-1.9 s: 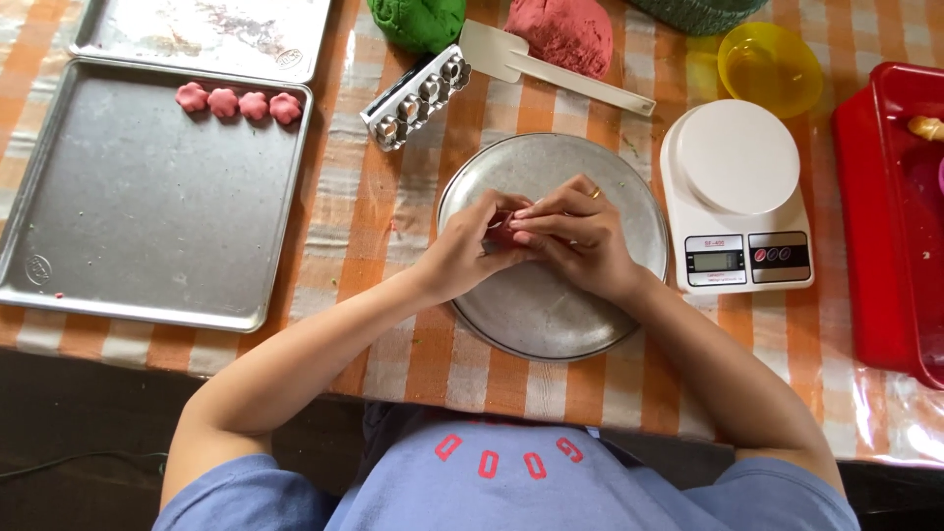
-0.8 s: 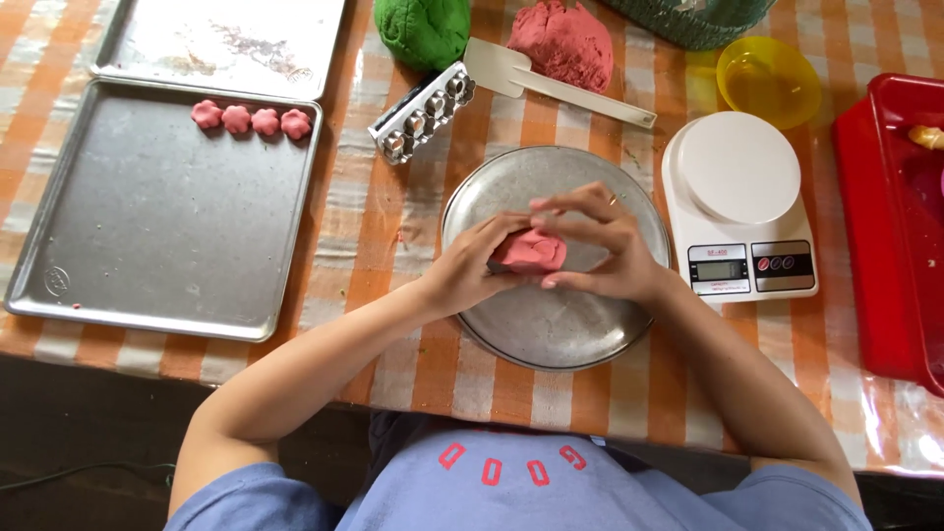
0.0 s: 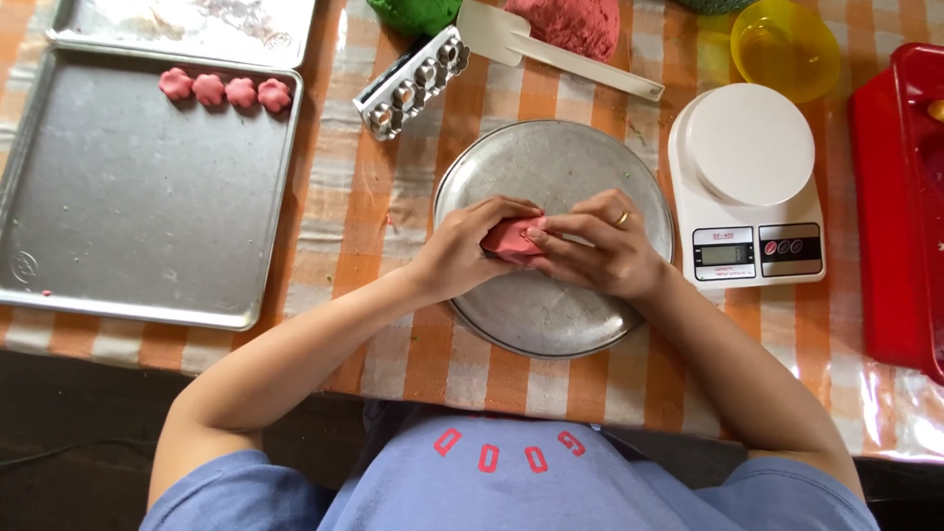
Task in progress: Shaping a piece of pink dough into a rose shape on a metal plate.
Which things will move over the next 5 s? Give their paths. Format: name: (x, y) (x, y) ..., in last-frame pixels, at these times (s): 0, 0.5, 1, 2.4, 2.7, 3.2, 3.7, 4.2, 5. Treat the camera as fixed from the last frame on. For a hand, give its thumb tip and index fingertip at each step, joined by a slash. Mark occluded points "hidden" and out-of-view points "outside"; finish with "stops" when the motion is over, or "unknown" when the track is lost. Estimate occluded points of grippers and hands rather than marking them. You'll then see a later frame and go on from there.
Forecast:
small piece of pink dough: (515, 239) (521, 239) (524, 239) (520, 242) (521, 241) (523, 230) (533, 216) (544, 221) (520, 226)
left hand: (530, 265)/(536, 214) (531, 266)/(535, 213) (534, 265)/(535, 215) (537, 267)/(528, 181) (537, 270)/(532, 184) (539, 259)/(524, 179) (505, 204)/(530, 168) (534, 266)/(533, 187) (529, 257)/(518, 199)
right hand: (531, 252)/(536, 239) (523, 247)/(519, 215) (536, 247)/(539, 203) (521, 251)/(517, 230) (520, 256)/(512, 224) (525, 279)/(530, 182) (558, 219)/(561, 213) (525, 246)/(552, 190) (527, 251)/(531, 203)

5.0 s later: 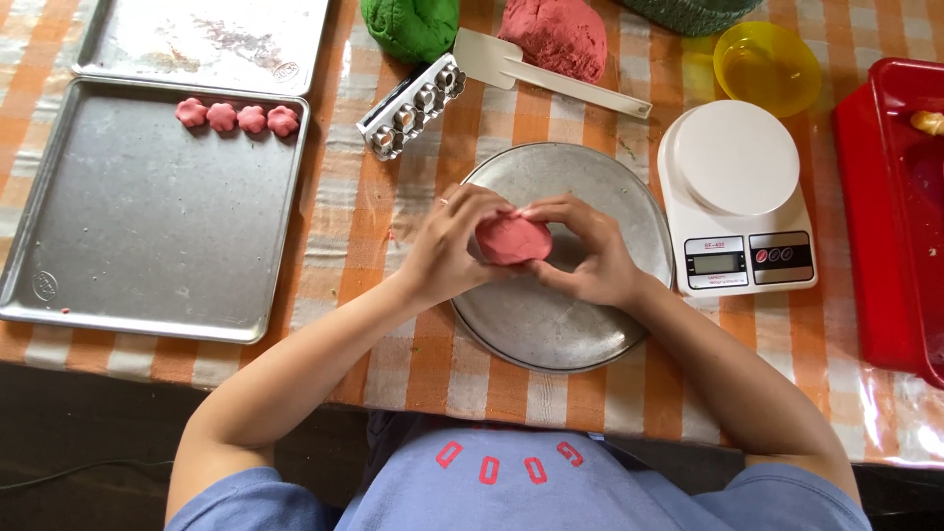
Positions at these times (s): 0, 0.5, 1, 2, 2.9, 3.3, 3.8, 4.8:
small piece of pink dough: (513, 239) (506, 244) (505, 251) (513, 228) (513, 234) (515, 238) (534, 233) (521, 233)
left hand: (523, 269)/(511, 213) (526, 267)/(512, 221) (525, 266)/(515, 225) (522, 253)/(512, 202) (522, 261)/(515, 210) (526, 264)/(517, 214) (521, 261)/(519, 209) (516, 243)/(512, 201)
right hand: (521, 262)/(522, 216) (523, 247)/(526, 238) (516, 251)/(519, 242) (522, 246)/(526, 201) (525, 239)/(511, 207) (517, 247)/(506, 207) (525, 251)/(519, 200) (535, 232)/(531, 223)

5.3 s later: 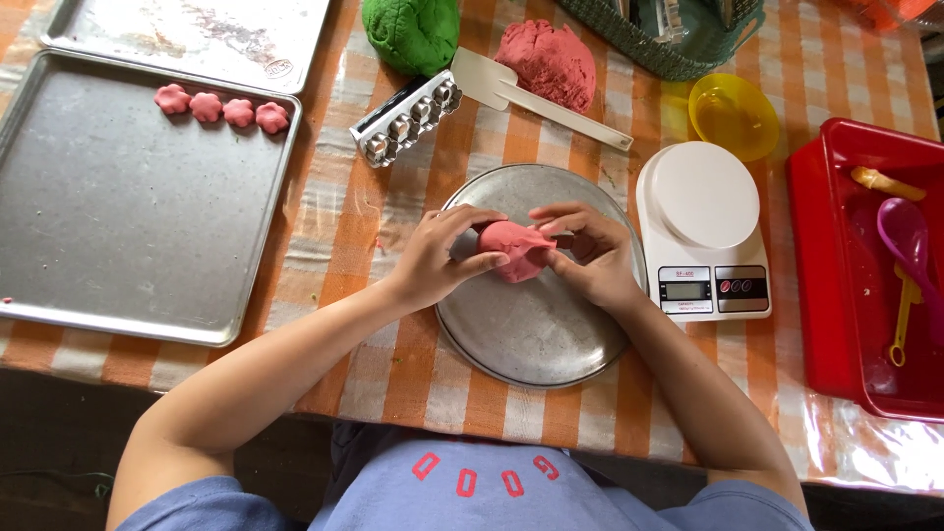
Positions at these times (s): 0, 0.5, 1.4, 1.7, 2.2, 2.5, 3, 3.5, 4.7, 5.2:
small piece of pink dough: (515, 249) (509, 254) (515, 262) (503, 258) (516, 268) (515, 267) (491, 237) (516, 234) (508, 250) (511, 250)
left hand: (504, 259)/(503, 219) (507, 270)/(503, 226) (514, 286)/(506, 239) (513, 286)/(505, 237) (517, 293)/(511, 247) (514, 295)/(518, 238) (492, 248)/(488, 211) (502, 282)/(500, 207) (499, 252)/(490, 222) (499, 250)/(491, 222)
right hand: (537, 251)/(539, 231) (516, 260)/(520, 243) (544, 264)/(536, 233) (509, 270)/(511, 263) (578, 216)/(552, 201) (566, 219)/(535, 209) (500, 287)/(512, 223) (538, 246)/(530, 231) (526, 235)/(524, 233) (539, 229)/(525, 236)

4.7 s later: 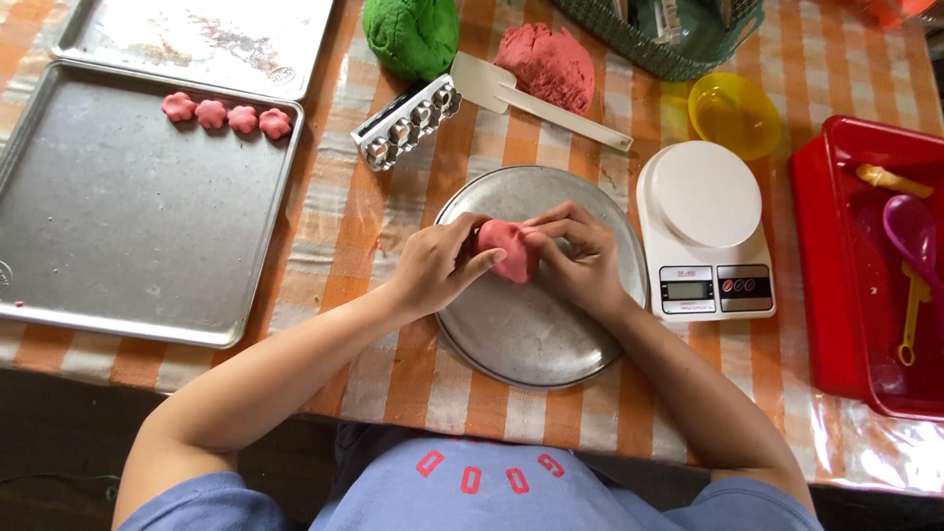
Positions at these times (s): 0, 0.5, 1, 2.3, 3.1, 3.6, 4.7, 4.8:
small piece of pink dough: (507, 251) (510, 251) (510, 250) (510, 249) (540, 246) (545, 279) (558, 281) (551, 257)
left hand: (499, 253)/(490, 223) (499, 251)/(491, 224) (496, 250)/(489, 225) (503, 260)/(501, 226) (498, 258)/(510, 233) (500, 255)/(507, 230) (516, 337)/(517, 221) (517, 336)/(516, 221)
right hand: (525, 236)/(522, 233) (537, 229)/(524, 237) (531, 248)/(535, 238) (514, 255)/(523, 243) (520, 253)/(533, 215) (534, 241)/(547, 253) (525, 251)/(510, 204) (504, 211)/(495, 166)

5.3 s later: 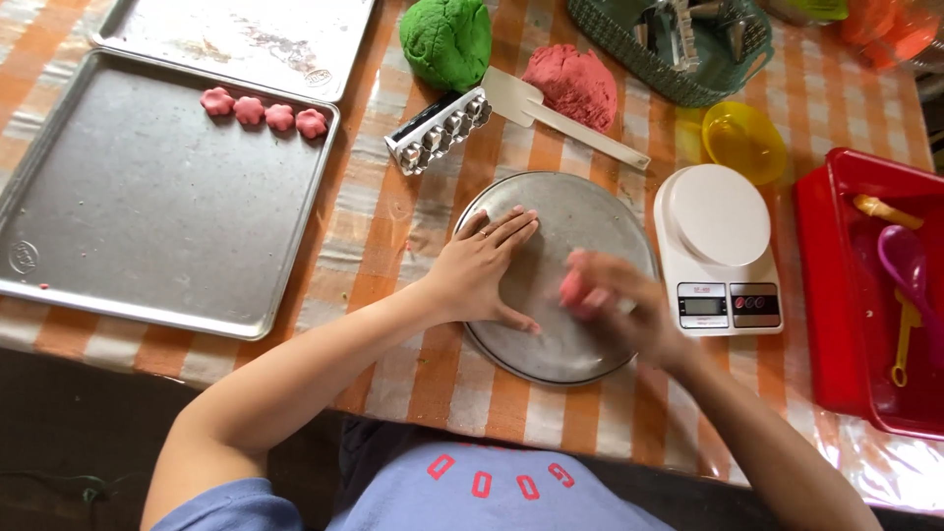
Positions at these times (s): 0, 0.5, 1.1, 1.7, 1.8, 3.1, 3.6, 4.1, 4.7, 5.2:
small piece of pink dough: (581, 291) hidden hidden hidden hidden hidden (565, 248) (567, 272) (581, 264) (580, 261)
left hand: (536, 337)/(535, 225) (508, 317)/(529, 227) (517, 321)/(529, 237) (527, 338)/(519, 239) (522, 300)/(524, 251) (524, 315)/(529, 237) (533, 342)/(534, 230) (534, 339)/(535, 227) (535, 339)/(535, 228) (507, 330)/(532, 230)
right hand: (584, 302)/(570, 272) (487, 308)/(478, 284) (469, 285)/(489, 248) (516, 214)/(511, 184) (462, 279)/(471, 229) (473, 286)/(462, 251) (566, 222)/(551, 199) (562, 313)/(571, 227) (586, 257)/(578, 232) (520, 334)/(501, 317)

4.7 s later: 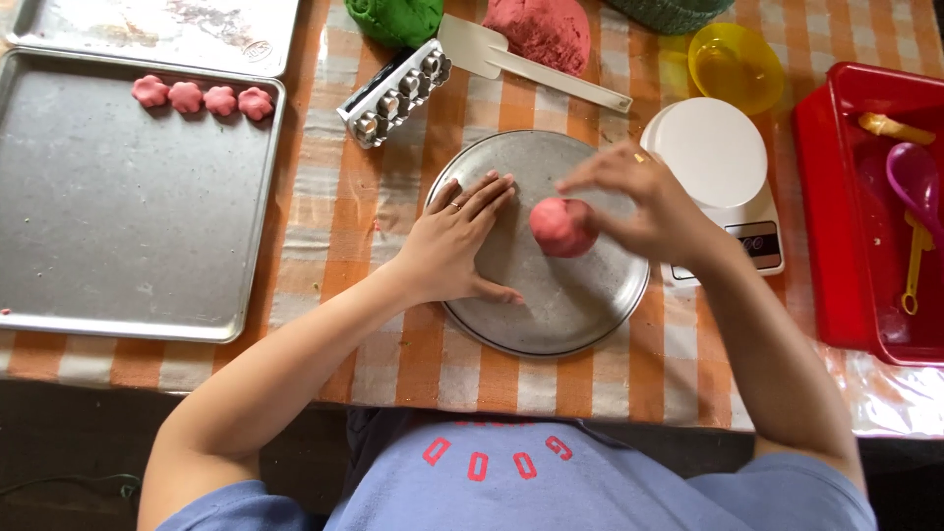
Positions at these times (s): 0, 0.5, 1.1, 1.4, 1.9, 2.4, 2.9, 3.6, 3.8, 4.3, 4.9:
small piece of pink dough: (562, 227) (560, 224) (559, 220) (554, 210) (593, 229) hidden hidden (541, 234) (595, 205) hidden hidden
left hand: (522, 310)/(512, 192) (496, 301)/(510, 194) (520, 312)/(512, 192) (519, 311)/(511, 195) (517, 312)/(512, 194) (520, 311)/(514, 196) (509, 301)/(503, 193) stops
right hand: (565, 219)/(555, 192) (503, 308)/(482, 292) (525, 261)/(545, 218) (511, 209)/(525, 204) (578, 225)/(580, 215) (543, 288)/(533, 277) (477, 286)/(477, 247) (513, 296)/(497, 272) (615, 196)/(596, 182) (511, 285)/(507, 280) (476, 225)/(465, 195)

